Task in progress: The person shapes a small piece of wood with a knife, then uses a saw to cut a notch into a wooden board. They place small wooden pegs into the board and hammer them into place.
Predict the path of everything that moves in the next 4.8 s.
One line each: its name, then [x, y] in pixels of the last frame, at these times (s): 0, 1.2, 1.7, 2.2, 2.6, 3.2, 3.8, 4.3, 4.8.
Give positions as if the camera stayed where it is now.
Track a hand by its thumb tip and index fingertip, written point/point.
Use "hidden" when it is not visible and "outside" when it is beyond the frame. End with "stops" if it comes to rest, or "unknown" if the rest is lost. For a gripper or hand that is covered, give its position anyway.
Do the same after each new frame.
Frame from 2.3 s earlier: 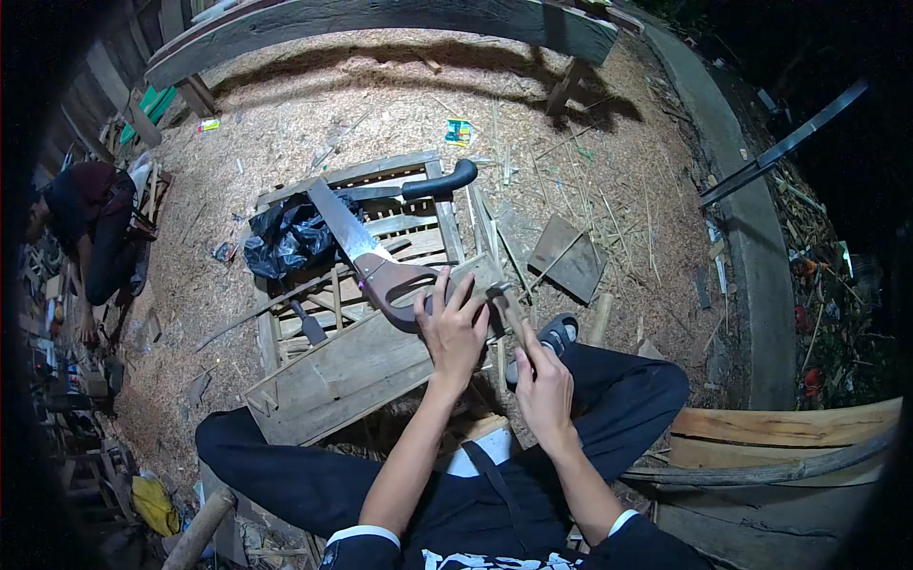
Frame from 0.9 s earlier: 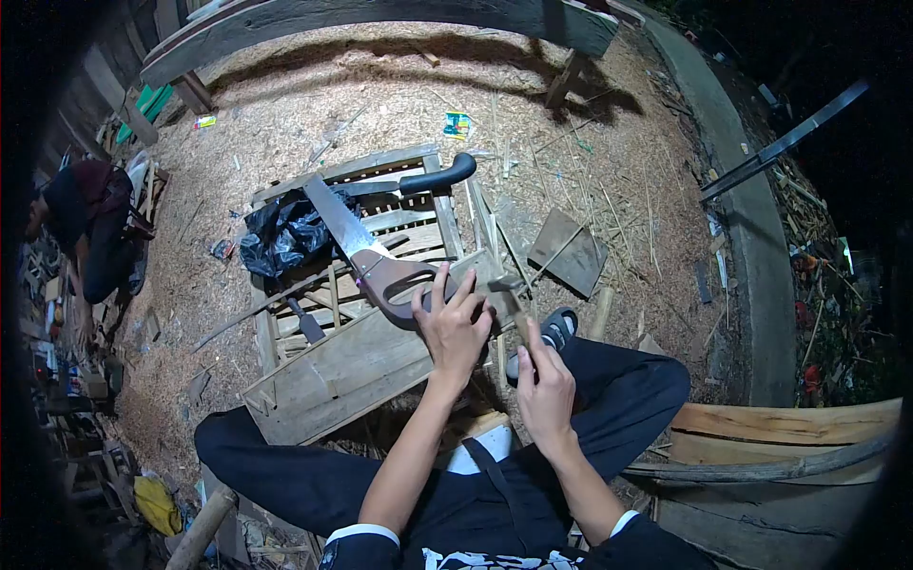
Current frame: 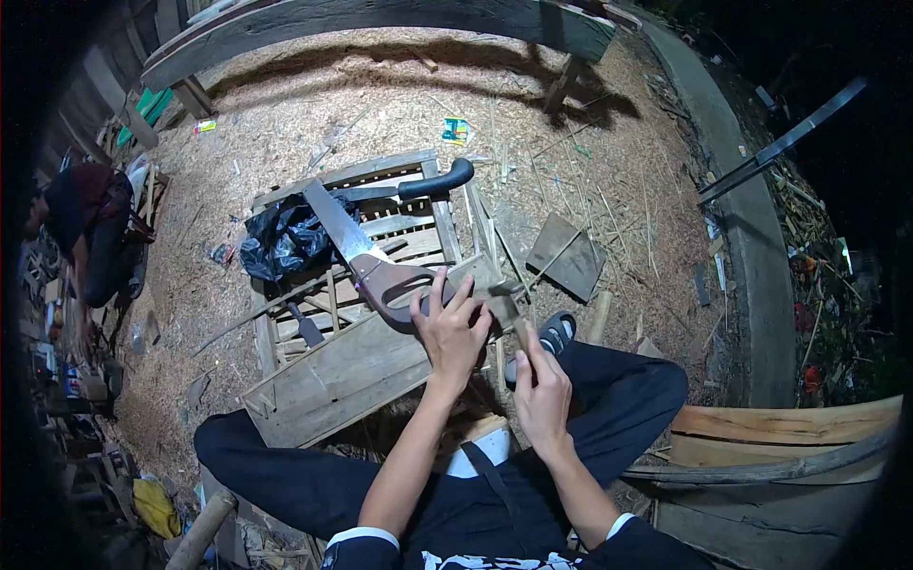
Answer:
wooden-handled hammer: [521, 328] [358, 275] [327, 284] [342, 279] [354, 277] [348, 281] [338, 288] [336, 335] [335, 343]
small wooden peg: hidden [335, 330] [320, 339] [331, 338] [338, 338] [331, 338] [325, 340] [317, 392] [318, 385]
left hand: [485, 305]/[477, 301] [339, 338]/[326, 319] [323, 352]/[303, 328] [337, 355]/[315, 335] [344, 358]/[325, 339] [330, 347]/[316, 336] [324, 355]/[320, 338] [309, 387]/[305, 383] [321, 396]/[315, 389]
right hand: [517, 352]/[525, 318] [374, 320]/[360, 288] [332, 347]/[324, 329] [339, 349]/[337, 338] [349, 354]/[343, 336] [341, 344]/[338, 330] [326, 344]/[327, 335] [340, 393]/[332, 362] [338, 383]/[334, 361]

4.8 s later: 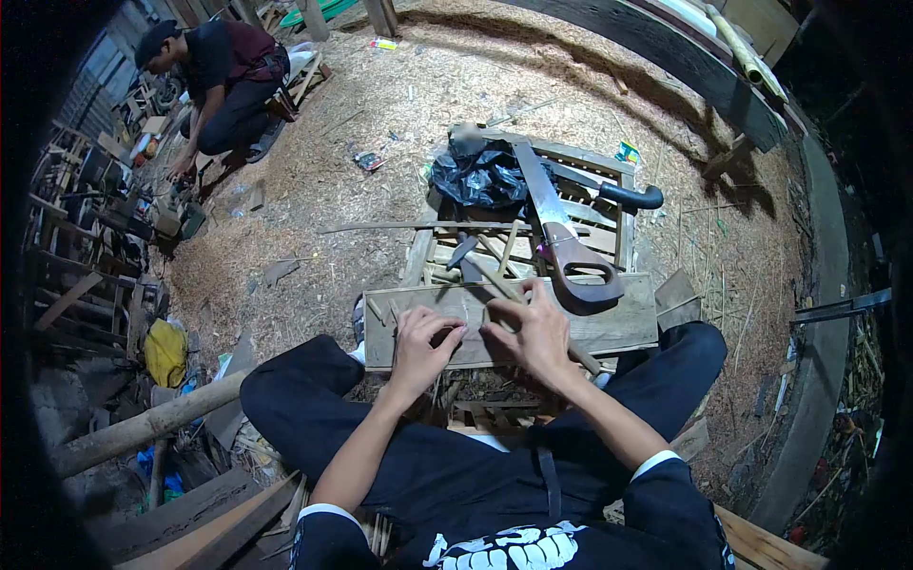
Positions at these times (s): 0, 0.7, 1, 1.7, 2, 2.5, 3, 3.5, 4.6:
wooden-handled hammer: [504, 288] [546, 272] [544, 275] [536, 286] [540, 314] [547, 328] stops
small wooden peg: [465, 318] [497, 314] [497, 313] [497, 314] [499, 314] hidden hidden hidden hidden
left hand: [463, 329]/[459, 321] [492, 309]/[492, 302] stops
right hand: [488, 325]/[494, 303] [526, 316]/[540, 283] [524, 321]/[538, 288] [539, 315]/[536, 299] [545, 327]/[550, 302] [553, 347]/[551, 314] stops

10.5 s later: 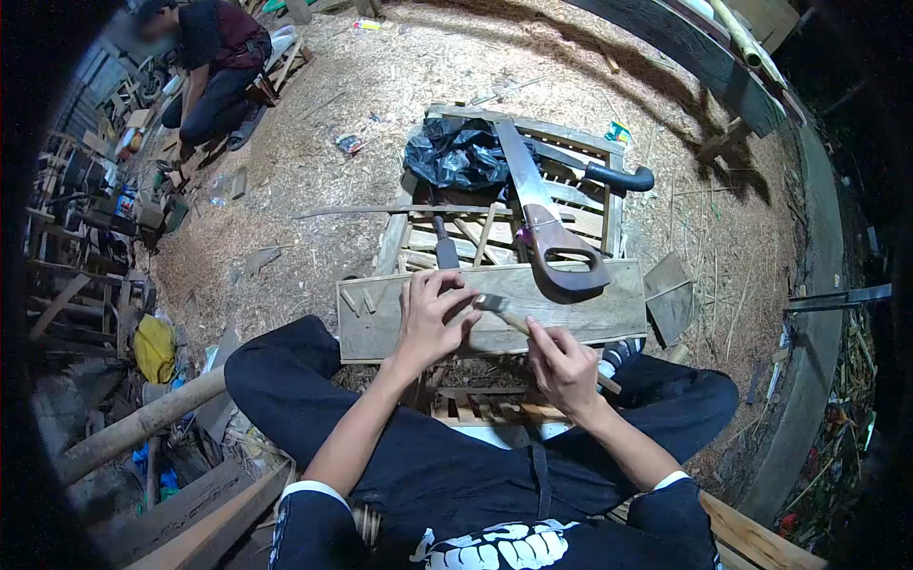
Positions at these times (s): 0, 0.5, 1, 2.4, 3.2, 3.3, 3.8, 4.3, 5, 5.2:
wooden-handled hammer: [525, 328] [524, 326] [522, 327] [524, 328] [523, 325] [535, 319] [546, 310] [542, 303] [531, 311] [527, 306]
small wooden peg: hidden hidden hidden hidden hidden [476, 306] [474, 299] [460, 273] [482, 283] [480, 283]
left hand: [475, 315]/[468, 289] [474, 313]/[469, 288] [475, 314]/[470, 289] [473, 314]/[470, 289] [469, 314]/[471, 288] [470, 315]/[473, 289] [475, 307]/[473, 286] [443, 277]/[461, 263] [479, 294]/[475, 273] [478, 294]/[476, 273]
right hand: [532, 343]/[525, 314] [531, 341]/[525, 312] [531, 343]/[525, 313] [533, 348]/[529, 315] [533, 342]/[528, 312] [538, 339]/[535, 307] [546, 327]/[549, 297] [543, 317]/[547, 284] [528, 333]/[530, 287] [527, 331]/[527, 282]

